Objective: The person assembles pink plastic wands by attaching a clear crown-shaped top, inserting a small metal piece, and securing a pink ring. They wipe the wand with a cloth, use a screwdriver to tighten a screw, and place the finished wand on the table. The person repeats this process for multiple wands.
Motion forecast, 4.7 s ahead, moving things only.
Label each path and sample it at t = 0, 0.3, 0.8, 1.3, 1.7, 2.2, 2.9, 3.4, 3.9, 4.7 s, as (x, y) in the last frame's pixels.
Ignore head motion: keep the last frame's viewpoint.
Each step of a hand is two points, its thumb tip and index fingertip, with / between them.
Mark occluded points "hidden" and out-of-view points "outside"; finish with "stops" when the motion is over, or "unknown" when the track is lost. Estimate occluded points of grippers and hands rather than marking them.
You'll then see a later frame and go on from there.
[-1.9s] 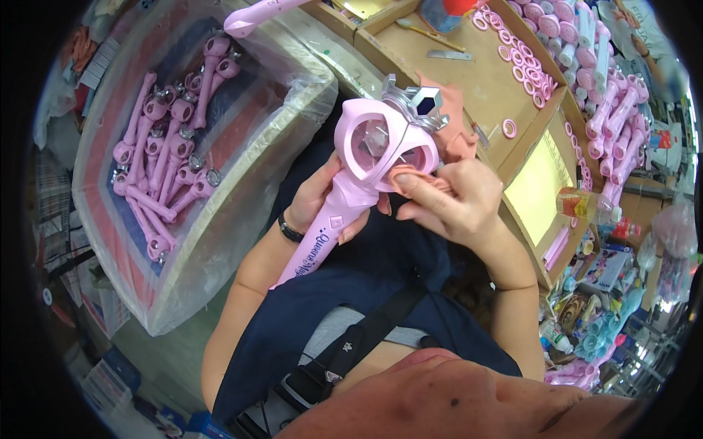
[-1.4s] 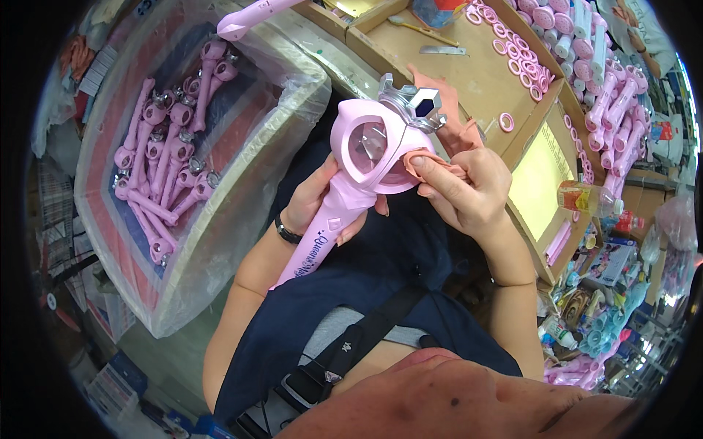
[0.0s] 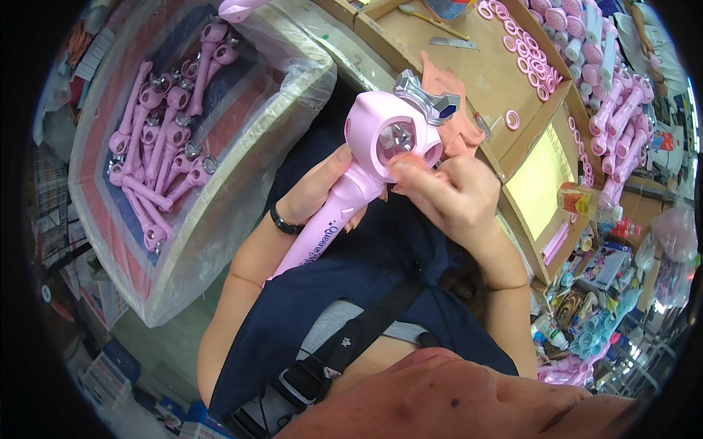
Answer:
pink wand with silver crown: (349, 195) (350, 196) (352, 194) (352, 196) (343, 189) (356, 176) (403, 181) (402, 180) (402, 180) (396, 179)
salmon-colored cloth: (454, 123) (454, 123) (457, 126) (455, 126) (451, 114) (479, 109) stops
small scraper knife: hidden hidden hidden hidden hidden (493, 214) (480, 177) (487, 172) (484, 172) (499, 222)
left hand: (343, 142)/(386, 156) (342, 142)/(385, 161) (345, 141)/(389, 165) (343, 143)/(387, 161) (333, 136)/(381, 151) (350, 125)/(393, 145) (420, 142)/(428, 151) (419, 143)/(426, 151) (418, 142)/(426, 151) (400, 126)/(436, 153)
right hand: (404, 192)/(403, 162) (407, 191)/(412, 159) (407, 189)/(410, 170) (409, 193)/(407, 180) (439, 160)/(438, 140) (496, 215)/(503, 208) (478, 182)/(492, 181) (482, 170)/(496, 171) (482, 172)/(494, 172) (497, 204)/(506, 204)

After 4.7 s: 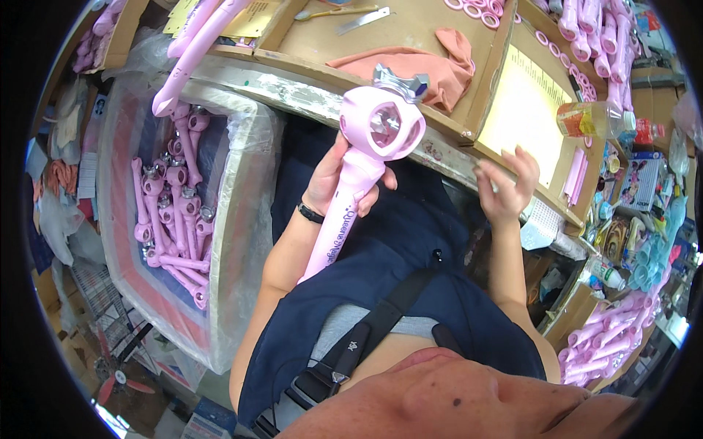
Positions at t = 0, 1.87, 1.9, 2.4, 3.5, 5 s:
pink wand with silver crown: (354, 184) (313, 155) (312, 155) (352, 135) (313, 137) (306, 145)
left hand: (336, 133)/(386, 141) (249, 117)/(235, 85) (255, 119)/(239, 85) (293, 153)/(276, 102) (262, 119)/(257, 86) (242, 137)/(288, 91)
right hand: (482, 164)/(489, 162) (358, 236)/(332, 211) (358, 235)/(333, 210) (389, 223)/(359, 200) (350, 209)/(348, 150) (346, 215)/(347, 157)

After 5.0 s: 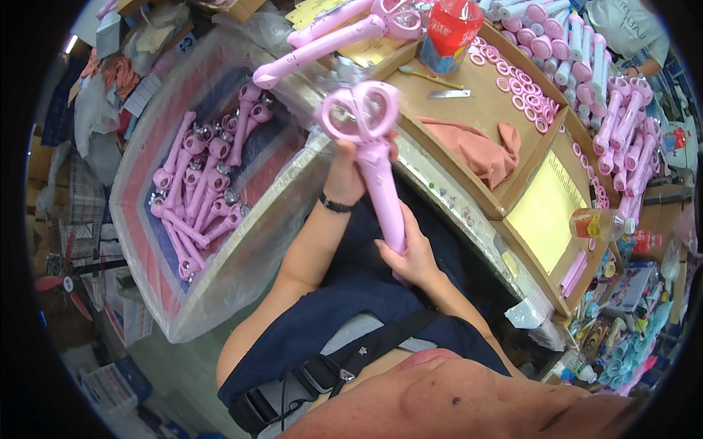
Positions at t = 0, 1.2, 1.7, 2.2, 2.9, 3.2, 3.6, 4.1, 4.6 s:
pink wand with silver crown: (377, 172) (347, 144) (355, 143) (471, 155) (472, 174) stops
small scraper knife: (506, 258) (506, 258) (506, 258) (503, 248) (470, 262) (471, 268) (468, 267) (460, 260) (450, 263)
left hand: (340, 139)/(383, 123) (276, 103)/(328, 78) (303, 106)/(342, 88) (452, 226)/(463, 200) (455, 206)/(464, 216) (451, 199)/(464, 219) stops
right hand: (379, 244)/(399, 198) (419, 224)/(387, 233) (402, 249)/(416, 210) (502, 263)/(499, 249) (460, 265)/(470, 264) (463, 263)/(473, 262) (457, 259)/(467, 259) (457, 259)/(465, 259) (454, 260)/(462, 260)

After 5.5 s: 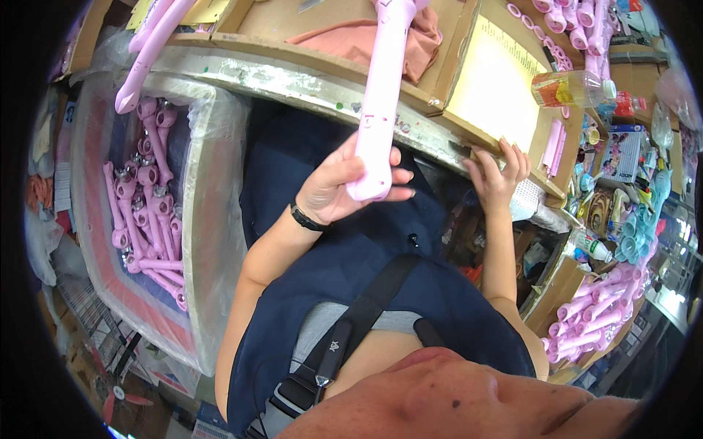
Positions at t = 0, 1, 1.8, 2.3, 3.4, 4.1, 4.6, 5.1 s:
pink wand with silver crown: (386, 71) (281, 175) (291, 201) (293, 214) (242, 155) (242, 153) (247, 172) (186, 84)
left hand: (356, 162)/(391, 122) (254, 210)/(277, 132) (256, 215)/(256, 184) (265, 245)/(266, 195) (187, 219)/(214, 144) (190, 221)/(213, 144) (222, 248)/(207, 158) (138, 149)/(144, 93)
right hand: (467, 157)/(480, 149) (483, 82)/(471, 75) (484, 37)/(491, 20) (493, 35)/(490, 31) (342, 104)/(346, 92) (339, 105)/(343, 91) (324, 104)/(349, 72) (319, 132)/(310, 96)

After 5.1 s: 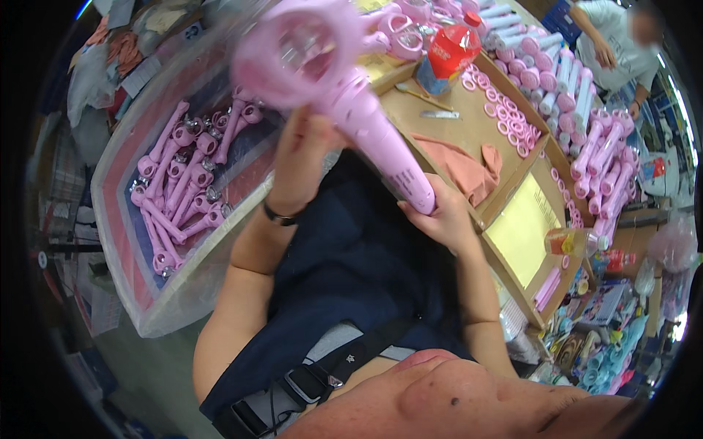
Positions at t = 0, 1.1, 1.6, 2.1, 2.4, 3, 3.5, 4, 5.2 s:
pink wand with silver crown: (357, 115) (457, 120) (619, 139) (601, 123) hidden hidden hidden hidden hidden
pink wand with silver crown: hidden hidden hidden hidden (189, 224) (206, 230) (215, 231) (153, 190) (403, 180)
salmon-colored cloth: (461, 168) (461, 168) (461, 168) (461, 168) (461, 168) (461, 168) (461, 168) (453, 162) (385, 171)
left hand: (322, 126)/(334, 95) (405, 239)/(416, 215) (319, 246)/(322, 237) (284, 299)/(286, 298) (280, 268)/(299, 265) (207, 228)/(206, 226) (223, 230)/(218, 219) (92, 193)/(115, 144) (397, 225)/(387, 171)
right hand: (405, 206)/(413, 179) (427, 218)/(443, 202) (599, 145)/(605, 158) (587, 134)/(594, 145) (598, 133)/(602, 139) (593, 240)/(602, 231) (565, 224)/(566, 210) (447, 137)/(451, 130) (428, 139)/(417, 132)

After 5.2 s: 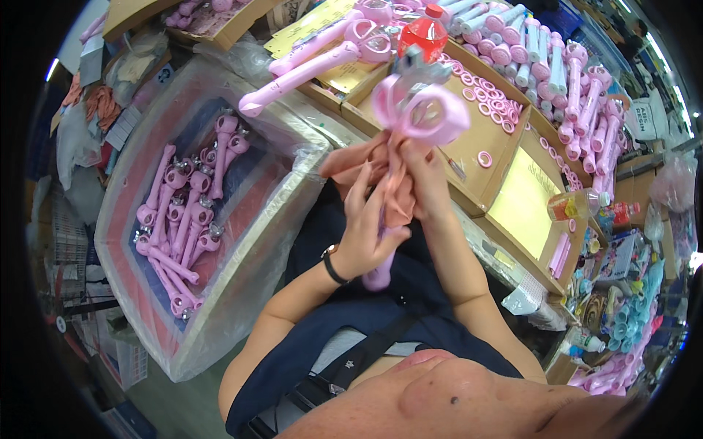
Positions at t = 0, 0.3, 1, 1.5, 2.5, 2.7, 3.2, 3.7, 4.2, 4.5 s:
pink wand with silver crown: (398, 181) (414, 163) (309, 168) (325, 167) (373, 230) (374, 231) (368, 211) (379, 225) (371, 227) (359, 226)
salmon-colored cloth: (379, 176) (391, 155) (382, 227) (386, 272) (436, 169) (441, 180) (379, 233) (444, 211) (413, 221) (434, 175)
left hand: (400, 225)/(381, 175) (341, 246)/(332, 212) (265, 156)/(297, 124) (292, 124)/(308, 122) (396, 225)/(387, 167) (402, 229)/(380, 174) (394, 215)/(369, 159) (399, 222)/(389, 172) (371, 199)/(387, 184) (349, 191)/(386, 193)
right hand: (414, 137)/(402, 131) (433, 111)/(421, 107) (372, 239)/(381, 213) (394, 234)/(380, 243) (438, 143)/(409, 113) (445, 149)/(408, 117) (403, 182)/(422, 156) (471, 167)/(414, 138) (425, 177)/(413, 157) (470, 143)/(457, 141)

